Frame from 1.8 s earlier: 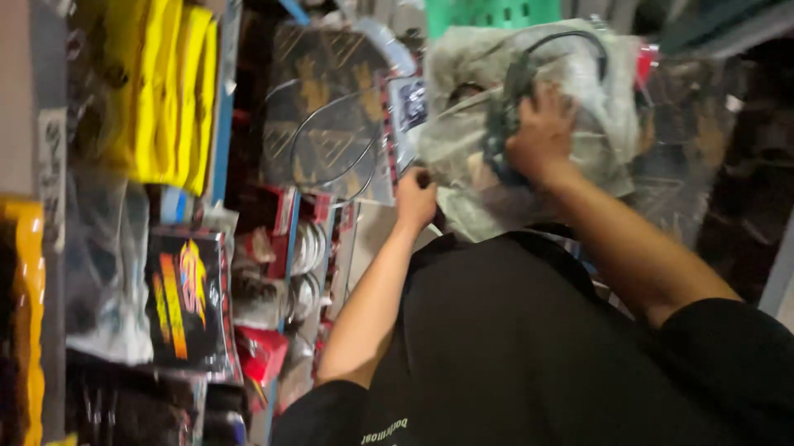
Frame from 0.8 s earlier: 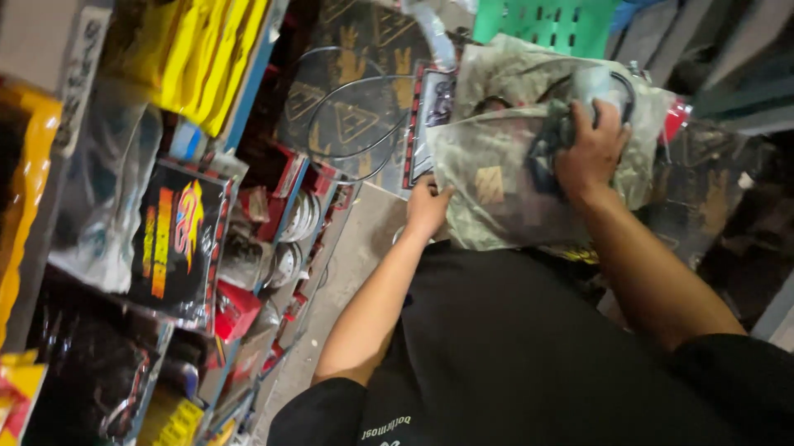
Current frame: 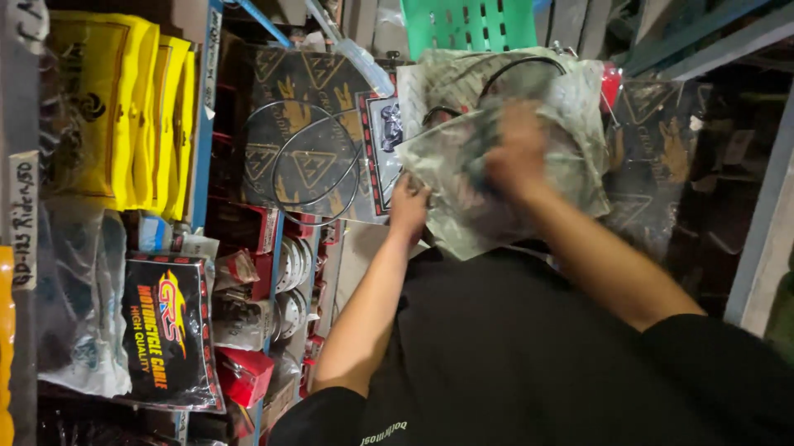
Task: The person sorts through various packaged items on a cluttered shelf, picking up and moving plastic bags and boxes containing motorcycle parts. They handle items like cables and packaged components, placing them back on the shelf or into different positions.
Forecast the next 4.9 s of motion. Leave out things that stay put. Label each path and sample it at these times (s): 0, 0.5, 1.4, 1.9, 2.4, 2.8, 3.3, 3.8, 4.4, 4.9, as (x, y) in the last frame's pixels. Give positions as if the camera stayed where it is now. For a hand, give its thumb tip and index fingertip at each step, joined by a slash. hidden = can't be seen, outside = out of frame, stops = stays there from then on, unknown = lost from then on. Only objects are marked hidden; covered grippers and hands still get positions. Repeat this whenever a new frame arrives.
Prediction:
blue cleaning rag: (502, 124) (548, 101) (521, 134) (554, 122) (456, 207) (586, 170) (656, 143) (448, 168) (449, 162) (610, 162)
grey YSK cable bag with red print: (502, 180) (495, 179) (493, 174) (489, 188) (494, 177) (490, 174) (497, 137) (486, 148) (478, 146) (492, 171)
left hand: (430, 191)/(417, 174) (429, 186)/(417, 169) (417, 170)/(421, 164) (416, 168)/(417, 159) (418, 159)/(421, 149) (430, 161)/(419, 136) (519, 250)/(543, 213) (435, 228)/(415, 198) (431, 217)/(414, 193) (510, 156)/(502, 116)
right hand: (500, 155)/(500, 112) (536, 134)/(542, 89) (500, 149)/(508, 129) (541, 141)/(550, 113) (450, 228)/(440, 202) (582, 198)/(583, 170) (673, 154)/(683, 127) (450, 193)/(429, 190) (451, 181)/(444, 175) (612, 189)/(609, 161)

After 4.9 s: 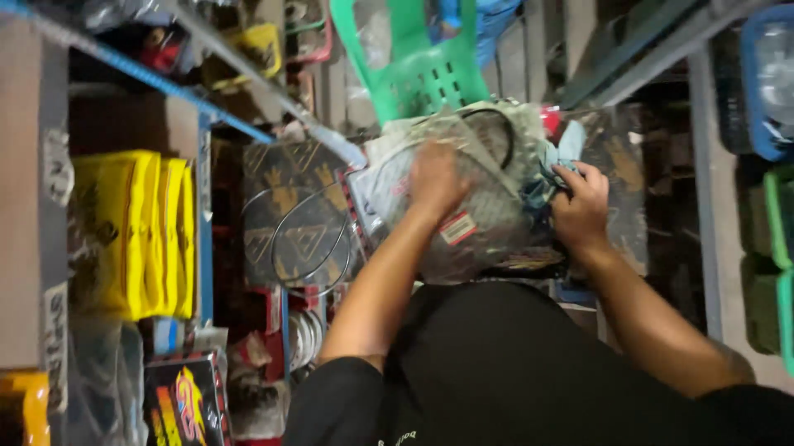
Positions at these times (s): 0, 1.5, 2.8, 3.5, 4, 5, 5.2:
blue cleaning rag: (555, 170) hidden hidden hidden (488, 179) (554, 208) (553, 213)
grey YSK cable bag with red print: (453, 198) (204, 248) outside outside outside stops
small coiled black cable: (484, 134) (484, 134) (484, 134) (484, 134) (484, 134) (455, 182) (439, 181)
left hand: (466, 181)/(450, 148) (181, 400)/(157, 372) (18, 392)/outside (54, 359)/outside (269, 278)/(234, 267) (447, 217)/(450, 205) (442, 217)/(448, 201)
right hand: (563, 193)/(553, 169) (300, 191)/(307, 190) (48, 281)/outside outside (338, 176)/(325, 156) (495, 226)/(518, 177) (511, 215)/(513, 178)

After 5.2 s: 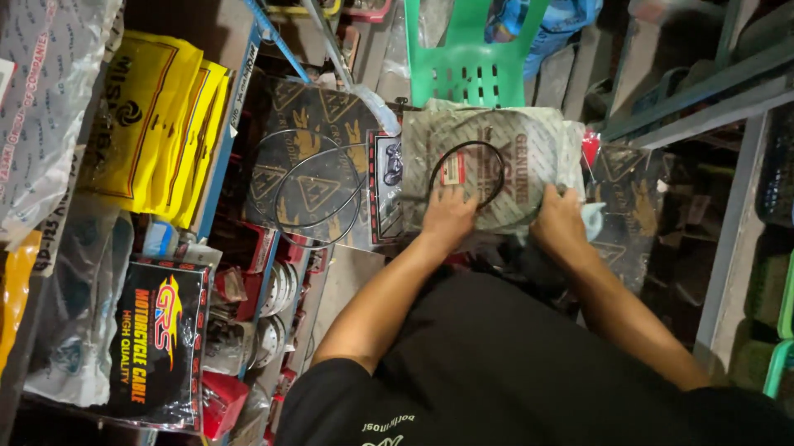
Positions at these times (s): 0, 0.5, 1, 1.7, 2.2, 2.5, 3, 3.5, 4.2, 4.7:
blue cleaning rag: (583, 221) (464, 177) (442, 187) (549, 222) (486, 211) stops
small coiled black cable: (468, 177) (405, 179) (322, 181) (290, 177) stops
stack of packaged motorcycle cables: (118, 325) (118, 325) (118, 325) (118, 325) (118, 325) (118, 325) (149, 359) (159, 339) (146, 368) (173, 347)
left hand: (468, 208)/(476, 195) (422, 203)/(428, 186) (349, 200)/(335, 181) (475, 220)/(474, 192) (310, 266)/(292, 253) (194, 376)/(160, 382) (130, 432)/outside (155, 384)/(155, 395) (149, 430)/(144, 436) (158, 417)/(150, 424)
right hand: (534, 222)/(544, 187) (459, 215)/(447, 170) (442, 221)/(437, 184) (550, 216)/(565, 197) (286, 254)/(270, 222) (150, 335)/(136, 314) (111, 299)/(124, 285) (161, 297)/(160, 283) (158, 288)/(158, 287) (187, 259)/(187, 263)

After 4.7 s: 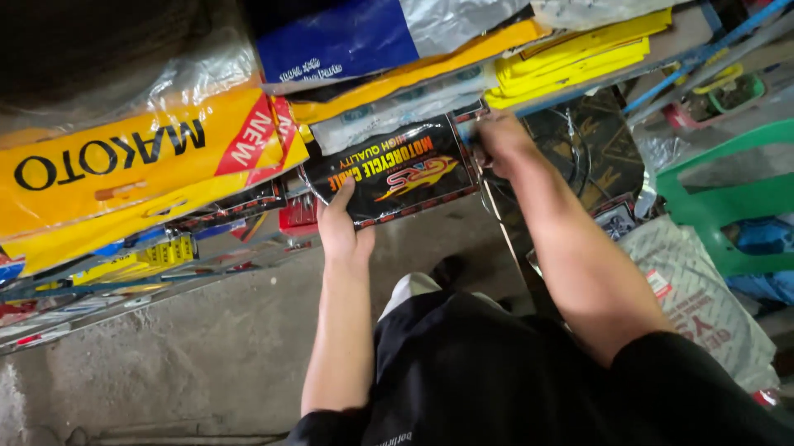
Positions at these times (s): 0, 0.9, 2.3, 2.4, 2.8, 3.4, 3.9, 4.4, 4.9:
stack of packaged motorcycle cables: (391, 151) (400, 173) (422, 169) (423, 167) (426, 180) (439, 203) (487, 183) (534, 225) outside
translucent cable bag with blue logos: (397, 114) hidden (416, 154) (417, 155) (422, 170) (431, 193) (431, 179) (439, 210) (645, 325)
left hand: (350, 181)/(334, 173) (358, 216)/(349, 200) (336, 180)/(323, 193) (341, 171)/(330, 187) (370, 188)/(342, 197) (362, 186)/(333, 188) (351, 256)/(339, 215) (374, 302)/(361, 258) (532, 337)/(534, 277)
right hand: (474, 125)/(466, 124) (502, 91)/(505, 81) (490, 124)/(505, 113) (493, 132)/(482, 126) (484, 154)/(486, 145) (473, 168)/(469, 144) (494, 234)/(500, 176) (520, 291)/(527, 243) (653, 400)/(681, 367)

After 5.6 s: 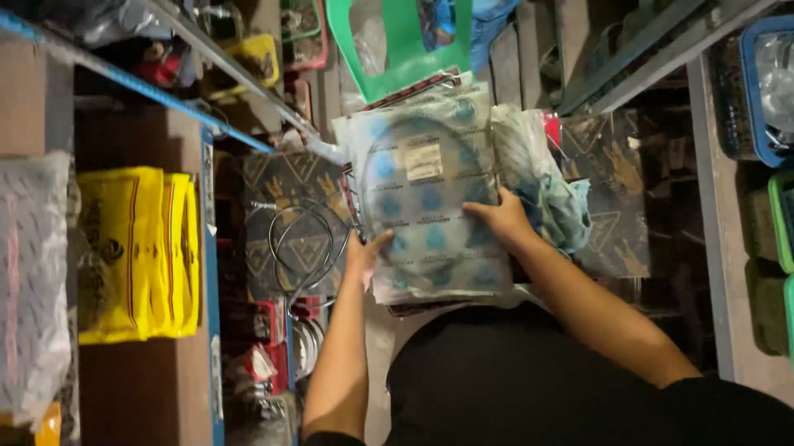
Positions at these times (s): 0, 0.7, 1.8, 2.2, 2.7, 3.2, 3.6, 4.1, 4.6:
blue cleaning rag: (557, 211) (556, 202) (354, 224) (399, 111) (427, 247) (333, 281) (428, 148) (355, 153) (401, 256)
stack of packaged motorcycle cables: (424, 198) (404, 200) (373, 211) stops
translucent cable bag with blue logos: (428, 198) (415, 195) (441, 191) (434, 197) (421, 203) (403, 220) (409, 228) (438, 196) (477, 180)
left hand: (394, 230)/(362, 226) (386, 235)/(352, 223) (414, 259)/(407, 240) (398, 250)/(388, 231) (380, 248)/(371, 227) (363, 247)/(357, 235) (391, 267)/(380, 246) (461, 290)/(474, 277) (370, 233)/(347, 233)
right hand: (457, 206)/(476, 196) (559, 218)/(566, 200) (377, 235)/(353, 216) (414, 147)/(398, 117) (461, 239)/(448, 229) (381, 288)/(350, 255) (426, 202)/(427, 168) (402, 194)/(371, 175) (443, 274)/(411, 255)

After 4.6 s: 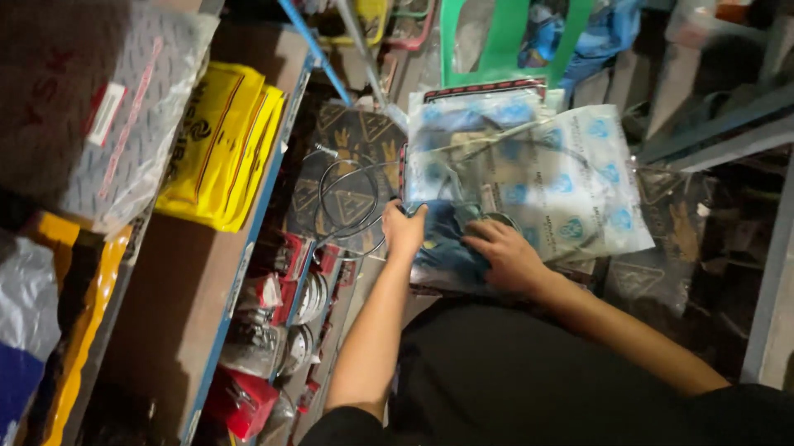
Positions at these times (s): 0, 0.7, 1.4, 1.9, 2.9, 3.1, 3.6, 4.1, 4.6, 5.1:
blue cleaning rag: (449, 238) (458, 228) (401, 194) (554, 130) (446, 212) (517, 136) (415, 190) (561, 123) (574, 164) (629, 212)
translucent cable bag with blue logos: (546, 188) (535, 196) (534, 188) (497, 208) (518, 191) (492, 208) (527, 197) (506, 206) (500, 198) (469, 147)
left hand: (425, 208)/(401, 202) (446, 208)/(436, 204) (443, 240)/(441, 221) (439, 218)/(438, 222) (445, 197)/(445, 215) (444, 226)/(437, 214) (445, 243)/(442, 221) (444, 224)/(448, 222) (426, 210)/(425, 213) (393, 206)/(407, 191)
right hand: (489, 265)/(466, 237) (471, 254)/(470, 221) (408, 223)/(401, 209) (549, 147)/(548, 144) (441, 254)/(439, 233) (529, 177)/(522, 164) (428, 214)/(419, 205) (542, 156)/(540, 149) (560, 229)/(562, 198) (550, 228)/(562, 218)

